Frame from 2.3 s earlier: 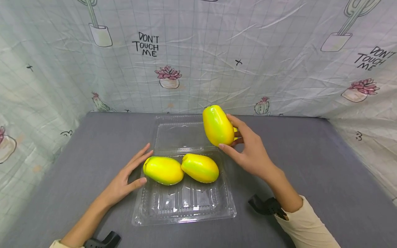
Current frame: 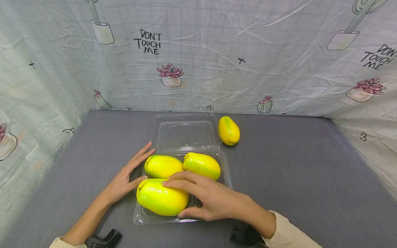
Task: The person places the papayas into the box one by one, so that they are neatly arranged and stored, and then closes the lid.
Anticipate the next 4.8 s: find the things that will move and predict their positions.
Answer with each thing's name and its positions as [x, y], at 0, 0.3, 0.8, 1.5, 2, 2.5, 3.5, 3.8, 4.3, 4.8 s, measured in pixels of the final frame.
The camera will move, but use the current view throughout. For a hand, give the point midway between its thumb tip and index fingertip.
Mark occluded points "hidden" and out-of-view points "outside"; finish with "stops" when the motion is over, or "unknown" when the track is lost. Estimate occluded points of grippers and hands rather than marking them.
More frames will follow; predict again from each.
right hand: [170, 202] [170, 203] [169, 201] [169, 200] [169, 199] [169, 200] [171, 197] [176, 185] [200, 149] [220, 129]

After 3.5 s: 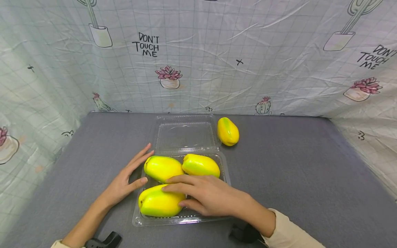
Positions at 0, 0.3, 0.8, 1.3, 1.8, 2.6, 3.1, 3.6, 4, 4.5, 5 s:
yellow-green papaya: [228, 132] [228, 132] [228, 132] [228, 132] [228, 132] [227, 132] [228, 133] [230, 131] [234, 129] [234, 135] [230, 142]
right hand: [170, 198] [175, 187] [199, 150] [218, 131] [227, 124] [225, 126] [226, 129] [229, 128] [234, 127] [235, 134] [233, 144]

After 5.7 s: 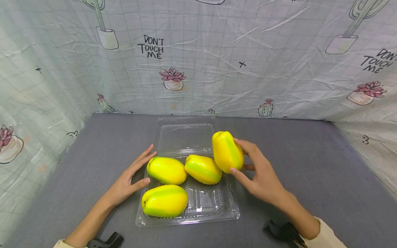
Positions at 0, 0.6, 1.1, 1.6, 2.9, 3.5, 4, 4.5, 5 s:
yellow-green papaya: [228, 152] [219, 165] [211, 178] [206, 188] [206, 195] [206, 195] [206, 195] [204, 190] [204, 190]
right hand: [232, 157] [225, 169] [217, 183] [212, 192] [207, 197] [208, 197] [208, 197] [218, 155] [222, 138]

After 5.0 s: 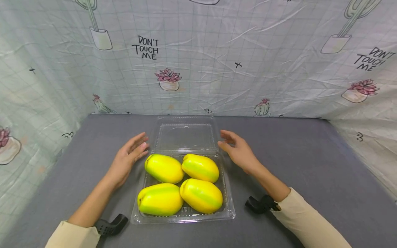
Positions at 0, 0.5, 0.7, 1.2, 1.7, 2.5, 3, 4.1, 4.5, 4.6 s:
clear plastic clamshell box: [184, 175] [184, 174] [184, 172] [185, 166] [183, 162] [183, 158] [184, 160] [185, 168] stops
left hand: [143, 139] [140, 130] [141, 127] [139, 122] [135, 117] [130, 119] [132, 127] [132, 155] [133, 169] [133, 169]
right hand: [219, 138] [219, 136] [221, 133] [226, 126] [226, 121] [227, 128] [231, 137] [237, 148] [236, 159] [235, 161]

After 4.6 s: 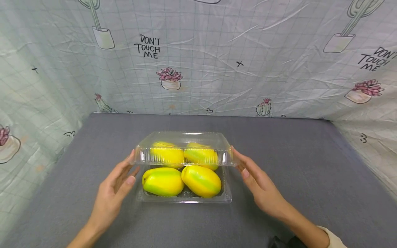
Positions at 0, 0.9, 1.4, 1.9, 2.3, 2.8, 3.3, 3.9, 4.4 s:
left hand: [133, 167] [135, 174] [136, 173] [139, 176] [139, 179] [141, 178] stops
right hand: [236, 161] [230, 171] [231, 171] [226, 175] stops

